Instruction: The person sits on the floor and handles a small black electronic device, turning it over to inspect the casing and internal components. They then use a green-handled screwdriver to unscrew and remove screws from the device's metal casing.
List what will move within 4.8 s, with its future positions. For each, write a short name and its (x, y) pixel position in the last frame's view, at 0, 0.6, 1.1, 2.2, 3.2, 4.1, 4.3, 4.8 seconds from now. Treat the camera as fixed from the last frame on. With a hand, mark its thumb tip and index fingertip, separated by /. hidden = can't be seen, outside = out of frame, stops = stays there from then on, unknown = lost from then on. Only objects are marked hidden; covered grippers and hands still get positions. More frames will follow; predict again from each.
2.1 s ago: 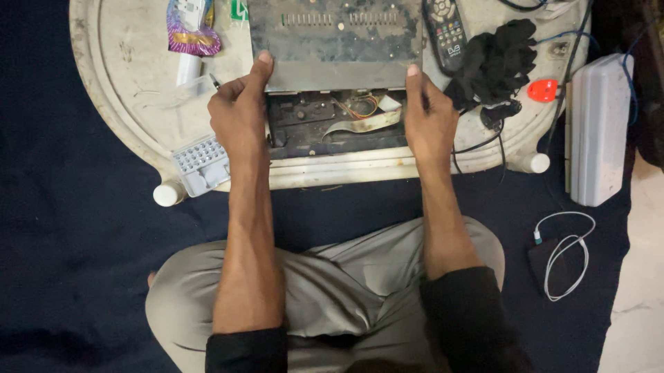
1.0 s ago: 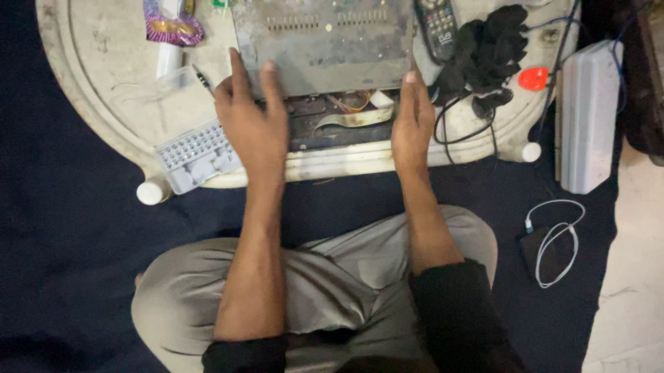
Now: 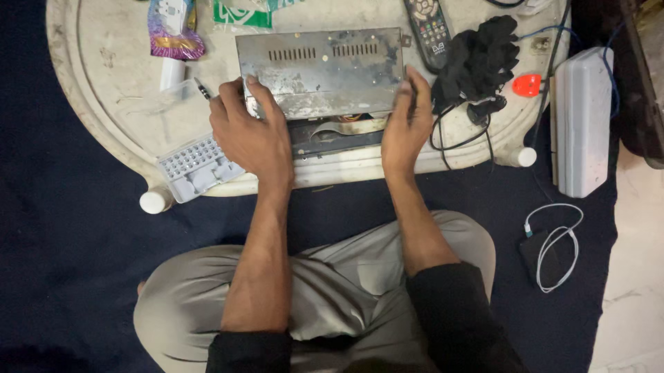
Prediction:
black set-top box: (328, 124) (328, 124) (331, 111) (330, 105) (324, 106) (331, 114) (333, 110) (339, 106)
left hand: (253, 81)/(244, 88) (247, 84)/(238, 101) (383, 135)/(370, 77) (363, 157)/(361, 63) (372, 126)/(365, 69) (288, 156)/(256, 69) (293, 156)/(259, 69) (298, 148)/(274, 68)
right hand: (406, 91)/(408, 74) (406, 92)/(402, 80) (389, 108)/(401, 74) (403, 95)/(401, 72) (393, 101)/(391, 82) (398, 98)/(406, 65) (402, 91)/(411, 61) (401, 86)/(415, 53)

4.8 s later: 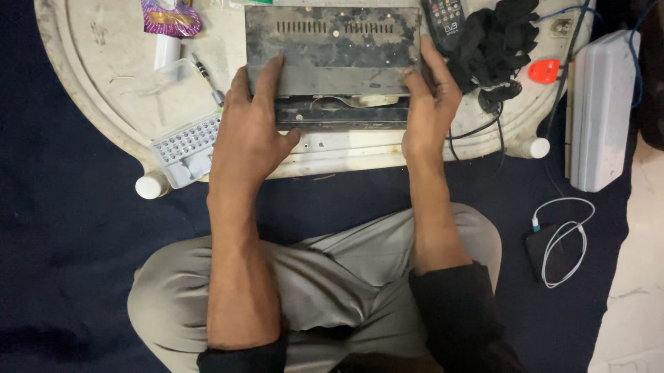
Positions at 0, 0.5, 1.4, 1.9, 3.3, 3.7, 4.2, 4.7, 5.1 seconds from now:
black set-top box: (337, 93) (335, 92) (327, 87) (331, 63) (304, 60) (323, 59) (322, 60) (330, 56) (355, 45)
vented metal cover: (334, 52) (331, 48) (324, 61) hidden hidden hidden hidden hidden hidden
left hand: (298, 137)/(274, 53) (322, 137)/(317, 54) (311, 132)/(307, 71) (311, 93)/(298, 42) (352, 84)/(357, 28) (294, 57)/(223, 2) (196, 41)/(220, 36) (213, 55)/(222, 38) (263, 67)/(239, 19)
right hand: (407, 75)/(423, 38) (408, 74)/(421, 34) (423, 73)/(412, 58) (376, 83)/(402, 24) (397, 87)/(386, 69) (412, 69)/(396, 69) (451, 59)/(422, 50) (445, 44)/(431, 9) (477, 42)/(460, 0)

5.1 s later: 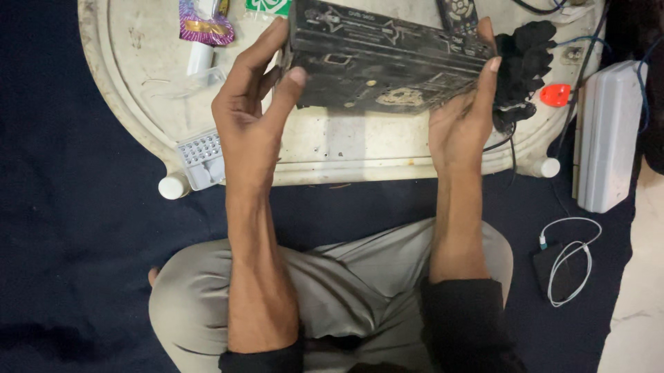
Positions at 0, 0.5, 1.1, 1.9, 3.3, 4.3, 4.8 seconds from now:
black set-top box: (384, 60) (398, 79) (393, 85) (390, 116) (379, 113) (389, 76) (396, 75)
left hand: (298, 76)/(280, 31) (360, 125)/(334, 56) (377, 130)/(358, 61) (406, 144)/(395, 70) (421, 139)/(327, 37) (354, 100)/(303, 52) (340, 102)/(311, 62)
right hand: (498, 63)/(481, 24) (500, 72)/(484, 45) (490, 79)/(475, 60) (481, 86)/(458, 70) (421, 132)/(406, 75) (408, 107)/(460, 51) (425, 106)/(465, 50)

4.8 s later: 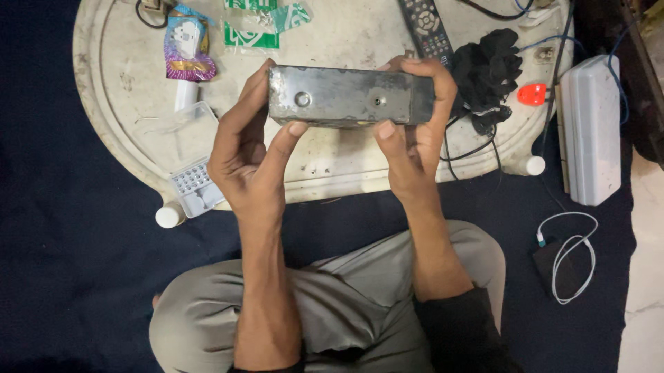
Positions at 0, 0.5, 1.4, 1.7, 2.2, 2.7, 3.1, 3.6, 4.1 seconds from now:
small metal screw: hidden hidden (304, 168) (304, 168) (304, 168) (304, 168) (304, 168) (328, 171) (362, 175)
left hand: (303, 126)/(270, 93) (307, 132)/(267, 94) (298, 125)/(270, 90) (297, 124)/(271, 88) (295, 123)/(266, 85) (297, 117)/(266, 72) (271, 140)/(258, 127) (299, 169)/(295, 163) (355, 176)/(348, 163)
right hand: (379, 124)/(413, 70) (386, 125)/(422, 68) (393, 138)/(411, 87) (387, 146)/(410, 91) (382, 147)/(402, 92) (387, 135)/(407, 83) (390, 127)/(407, 80) (390, 131)/(408, 82) (392, 126)/(411, 69)

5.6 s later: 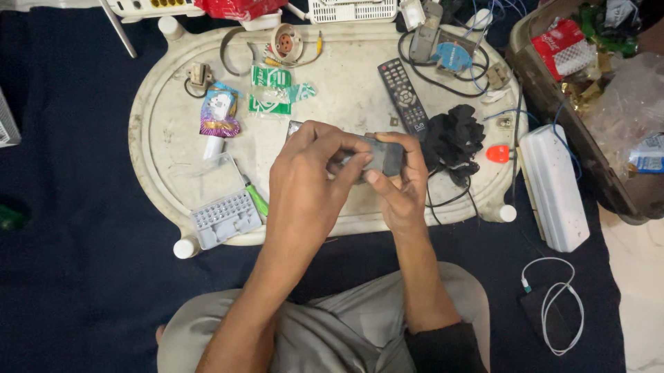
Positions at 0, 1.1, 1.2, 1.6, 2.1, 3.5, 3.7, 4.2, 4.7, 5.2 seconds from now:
black set-top box: (358, 155) (350, 152) (350, 152) (350, 150) (351, 149) (337, 151) (327, 150) (327, 151) (329, 152) (330, 155)
green-handled screwdriver: (250, 189) (250, 189) (250, 189) (250, 189) (250, 189) (250, 189) (250, 189) (243, 185) (242, 183) (192, 217)
small metal screw: (370, 153) (365, 152) (364, 153) (365, 151) (363, 151) (357, 148) (346, 150) (360, 150) hidden hidden
left hand: (365, 160)/(361, 144) (358, 157)/(360, 139) (359, 160)/(363, 136) (359, 156)/(356, 140) (358, 157)/(355, 141) (283, 167)/(278, 159) (276, 195)/(267, 187) (280, 195)/(275, 195) (281, 191)/(269, 187) (229, 206)/(196, 199)
right hand: (371, 175)/(384, 138) (367, 171)/(382, 130) (367, 169)/(383, 129) (367, 171)/(381, 130) (367, 169)/(381, 131) (364, 164)/(382, 134) (365, 161)/(373, 147) (371, 164)/(382, 150) (371, 166)/(381, 152) (363, 171)/(391, 138)

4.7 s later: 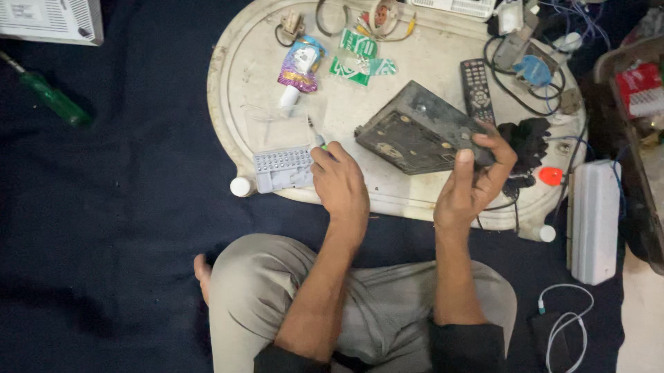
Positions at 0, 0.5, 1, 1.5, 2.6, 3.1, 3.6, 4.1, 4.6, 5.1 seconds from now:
black set-top box: (423, 130) (424, 133) (449, 139) (461, 145) (450, 148) (462, 162) (448, 152) (454, 152) (457, 152) (459, 157)
green-handled screwdriver: (321, 142) (350, 142) (470, 125) (499, 120) (539, 111) (556, 118) (541, 108) (512, 106) (514, 101) (533, 103)
left hand: (342, 162)/(333, 154) (347, 152)/(324, 135) (487, 129)/(469, 104) (526, 122)/(510, 94) (558, 119)/(577, 73) (554, 128)/(592, 77) (521, 134)/(567, 79) (508, 124)/(532, 77) (500, 128)/(536, 64) (512, 129)/(554, 65)
right hand: (464, 152)/(481, 140) (455, 155)/(492, 129) (453, 156)/(466, 132) (452, 156)/(465, 132) (443, 159)/(461, 136) (441, 164)/(463, 137) (445, 166)/(468, 133) (447, 157)/(464, 134) (449, 158)/(462, 133) (444, 162)/(463, 134)

